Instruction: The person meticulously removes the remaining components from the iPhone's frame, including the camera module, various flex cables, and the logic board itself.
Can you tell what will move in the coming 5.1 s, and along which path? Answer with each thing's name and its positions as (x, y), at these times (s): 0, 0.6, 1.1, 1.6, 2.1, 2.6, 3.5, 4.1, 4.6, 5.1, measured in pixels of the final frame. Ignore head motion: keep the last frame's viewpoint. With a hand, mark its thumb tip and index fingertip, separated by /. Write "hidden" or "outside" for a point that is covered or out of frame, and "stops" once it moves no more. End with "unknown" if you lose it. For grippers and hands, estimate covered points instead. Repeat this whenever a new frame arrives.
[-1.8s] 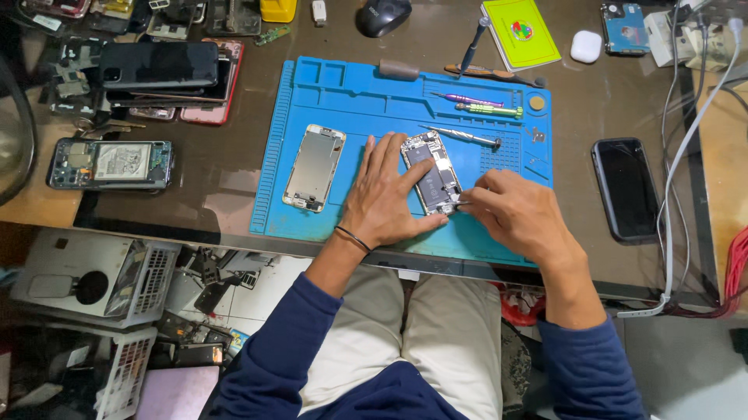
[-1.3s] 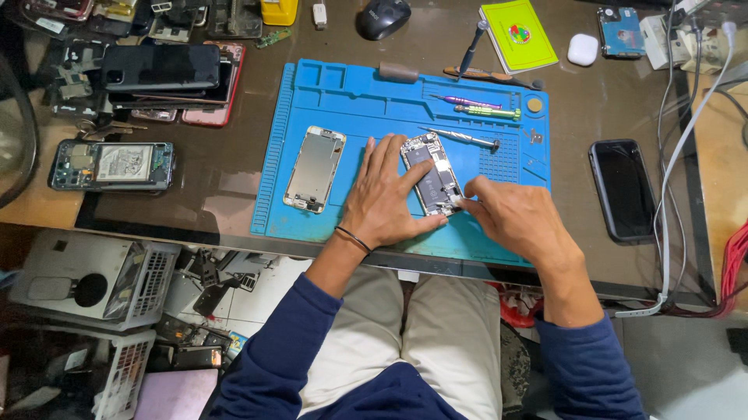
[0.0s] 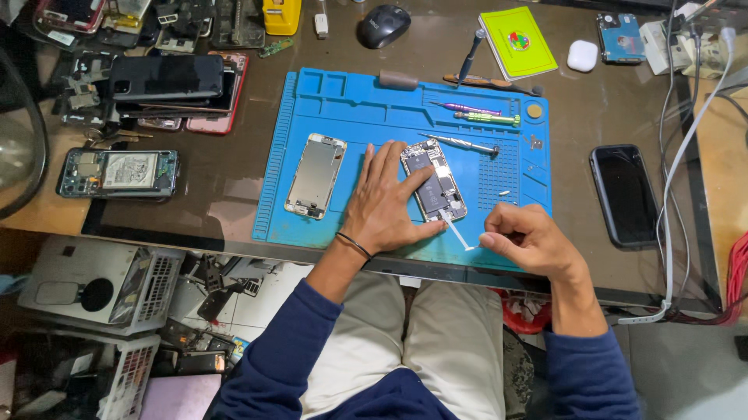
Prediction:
opened iPhone frame: (435, 181) (432, 180) (434, 181) (434, 180) (434, 181) (430, 184) (427, 199) stops
black iPhone battery: (428, 187) (428, 187) (428, 187) (428, 187) (428, 187) (424, 190) (425, 207) stops
metal tweezers: hidden (487, 217) (465, 208) (474, 211) (482, 214) (491, 218) (499, 211) hidden hidden hidden
white adhesive strip: (460, 237) (468, 216) (458, 210) (455, 211) (504, 279) (479, 210) (481, 191) hidden hidden (465, 277)
left hand: (444, 226)/(431, 168) (443, 227)/(430, 169) (444, 226)/(430, 169) (445, 225)/(431, 169) (443, 227)/(430, 169) (447, 236)/(414, 160) (418, 231)/(402, 181) (460, 258)/(468, 252) (460, 263)/(461, 264) (465, 271)/(461, 271)
right hand: (480, 236)/(489, 240) (464, 221)/(463, 211) (471, 207)/(477, 205) (460, 211)/(478, 218) (497, 252)/(498, 268) (481, 219)/(481, 209) (487, 212)/(489, 203) (461, 268)/(459, 265) (463, 272)/(467, 275) (469, 275)/(480, 286)

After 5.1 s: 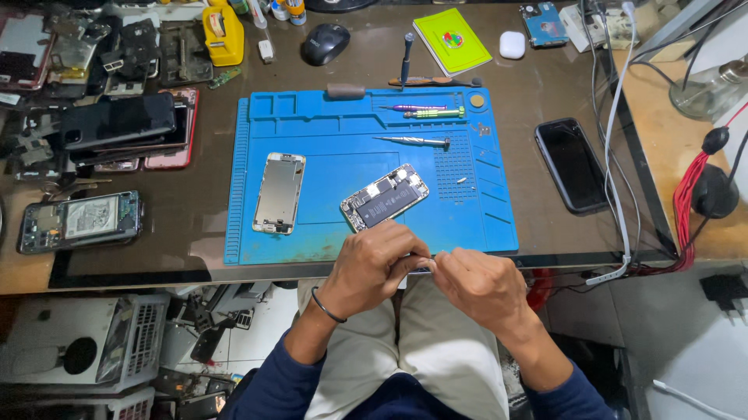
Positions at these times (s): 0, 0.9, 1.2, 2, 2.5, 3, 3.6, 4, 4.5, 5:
metal tweezers: hidden hidden (431, 281) (476, 186) (474, 178) (481, 182) (492, 190) (476, 197) (438, 216) (435, 214)
white adhesive strip: (430, 264) hidden hidden (464, 180) stops
left hand: (428, 257)/(424, 258) (417, 264)/(407, 272) (413, 272)/(414, 279) (382, 230)/(362, 176) (381, 231)/(373, 186) (389, 225)/(376, 177) (388, 221)/(373, 182) (385, 224)/(376, 185) stops
right hand: (436, 262)/(448, 270) (418, 273)/(423, 251) (412, 283)/(415, 265) (473, 175)/(467, 175) (475, 181)/(472, 171) (455, 206)/(438, 190) (482, 192)/(486, 183) (471, 194)/(470, 189) (468, 206)/(450, 208) (469, 206)/(449, 212)

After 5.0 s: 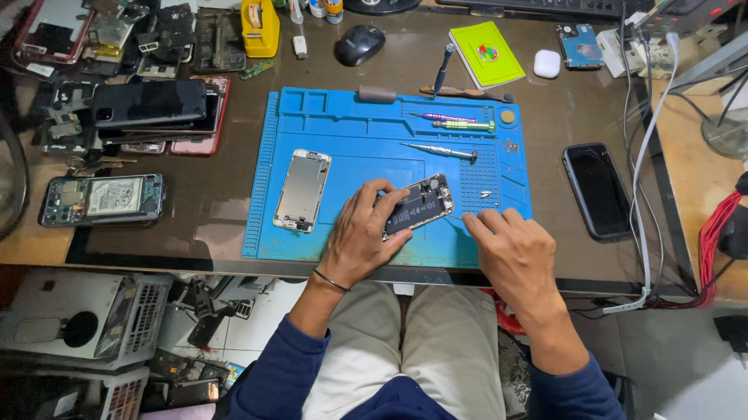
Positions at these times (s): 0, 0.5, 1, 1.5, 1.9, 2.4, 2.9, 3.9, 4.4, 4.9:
black iPhone battery: (413, 212) (412, 212) (411, 212) (413, 211) (414, 209) (415, 208) (415, 206) (419, 203) (413, 197) (414, 196)
metal tweezers: (459, 228) (456, 217) (454, 215) (449, 213) hidden hidden hidden hidden hidden hidden
left hand: (408, 232)/(407, 191) (408, 233)/(402, 198) (409, 233)/(402, 199) (411, 233)/(403, 200) (412, 233)/(403, 200) (414, 234)/(400, 204) (416, 235)/(400, 203) (413, 215)/(407, 201) (406, 207)/(405, 200) (399, 201)/(401, 198)
right hand: (495, 223)/(474, 226) (479, 222)/(466, 223) (467, 218)/(459, 218) (458, 216)/(452, 218) (463, 217)/(452, 223) (449, 217)/(444, 214) (458, 213)/(444, 202) (459, 216)/(449, 212) (459, 216)/(449, 213) (444, 226)/(430, 220)

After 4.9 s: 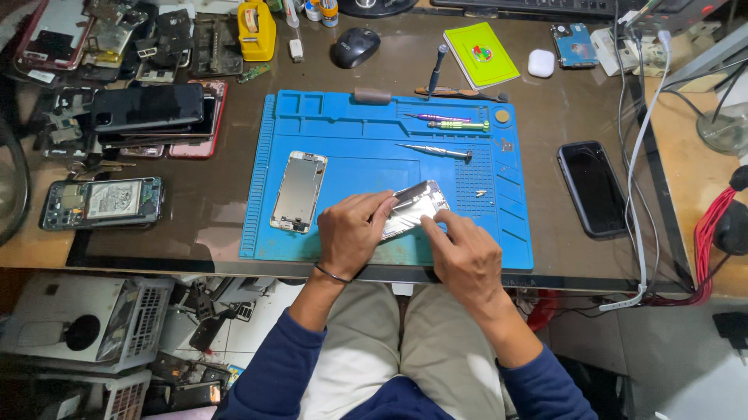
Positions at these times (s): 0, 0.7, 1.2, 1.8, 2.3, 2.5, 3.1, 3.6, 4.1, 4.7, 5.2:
opened iPhone frame: (409, 210) (404, 216) (404, 217) (400, 221) (384, 226) stops
black iPhone battery: (407, 195) (406, 202) (406, 201) (407, 202) (404, 197) (405, 198) (405, 196) (404, 198) (403, 199) (401, 191) (353, 171)
left hand: (393, 200)/(395, 197) (389, 206)/(394, 200) (387, 208)/(392, 200) (388, 209)/(390, 200) (384, 202)/(388, 193) (387, 203)/(390, 195) (385, 204)/(390, 196) (377, 209)/(390, 196) (374, 207)/(387, 195) (376, 204)/(383, 192) (341, 188)/(338, 170)
right hand: (437, 225)/(423, 219) (421, 222)/(417, 224) (424, 222)/(418, 223) (424, 226)/(416, 227) (419, 214)/(418, 216) (416, 215)/(417, 214) (415, 220)/(417, 209) (424, 205)/(426, 208) (420, 208)/(424, 211) (415, 211)/(428, 213) (429, 217)/(427, 217)

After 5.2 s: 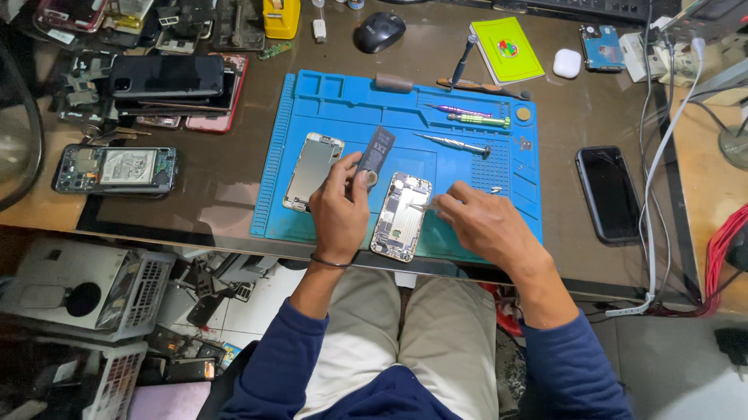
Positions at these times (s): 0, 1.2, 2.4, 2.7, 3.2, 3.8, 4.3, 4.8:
opened iPhone frame: (401, 217) (405, 213) (425, 197) stops
metal tweezers: (425, 208) (436, 207) hidden hidden hidden hidden hidden (490, 296)
white adhesive strip: (415, 207) (417, 206) (440, 254) (447, 268) (449, 291) (454, 283) hidden hidden
left hand: (360, 173)/(359, 154) (423, 243)/(407, 220) (435, 250)/(436, 249) (445, 270)/(431, 267) (451, 292)/(438, 289) (457, 283)/(440, 279) (449, 268)/(434, 271) (454, 260)/(452, 265)
right hand: (445, 209)/(444, 209) (438, 211)/(440, 205) (451, 255)/(442, 248) (461, 268)/(446, 250) (450, 289)/(460, 297) (452, 283)/(475, 295) (456, 269)/(453, 261) (471, 281)/(467, 263)

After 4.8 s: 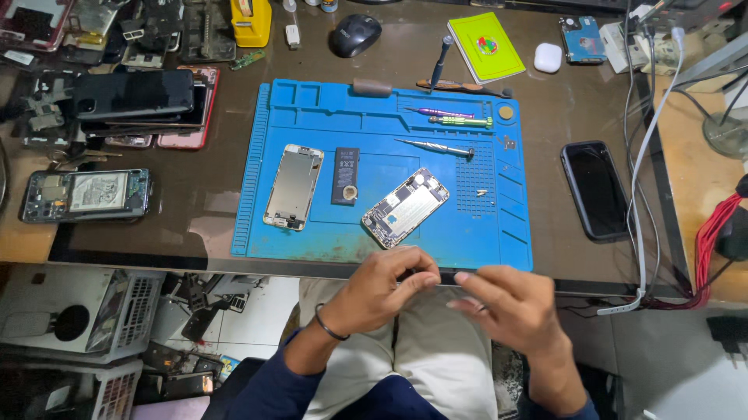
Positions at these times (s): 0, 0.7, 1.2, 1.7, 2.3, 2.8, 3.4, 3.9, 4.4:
metal tweezers: (478, 308) (503, 210) (481, 204) (511, 199) (514, 209) (519, 195) (446, 240) (450, 231) (556, 348)
left hand: (438, 274)/(437, 278) (387, 218)/(396, 208) (355, 202)/(359, 195) (354, 204)/(359, 199) (364, 209)/(366, 202) (371, 213)/(375, 205) (431, 212)/(440, 207) (431, 206)/(444, 205) (394, 208)/(408, 194)
right hand: (458, 292)/(453, 274) (501, 205)/(492, 202) (496, 196)/(493, 198) (491, 204)/(497, 197) (504, 211)/(504, 205) (494, 209)/(500, 196) (444, 217)/(441, 217) (449, 219)/(447, 218) (530, 342)/(533, 343)

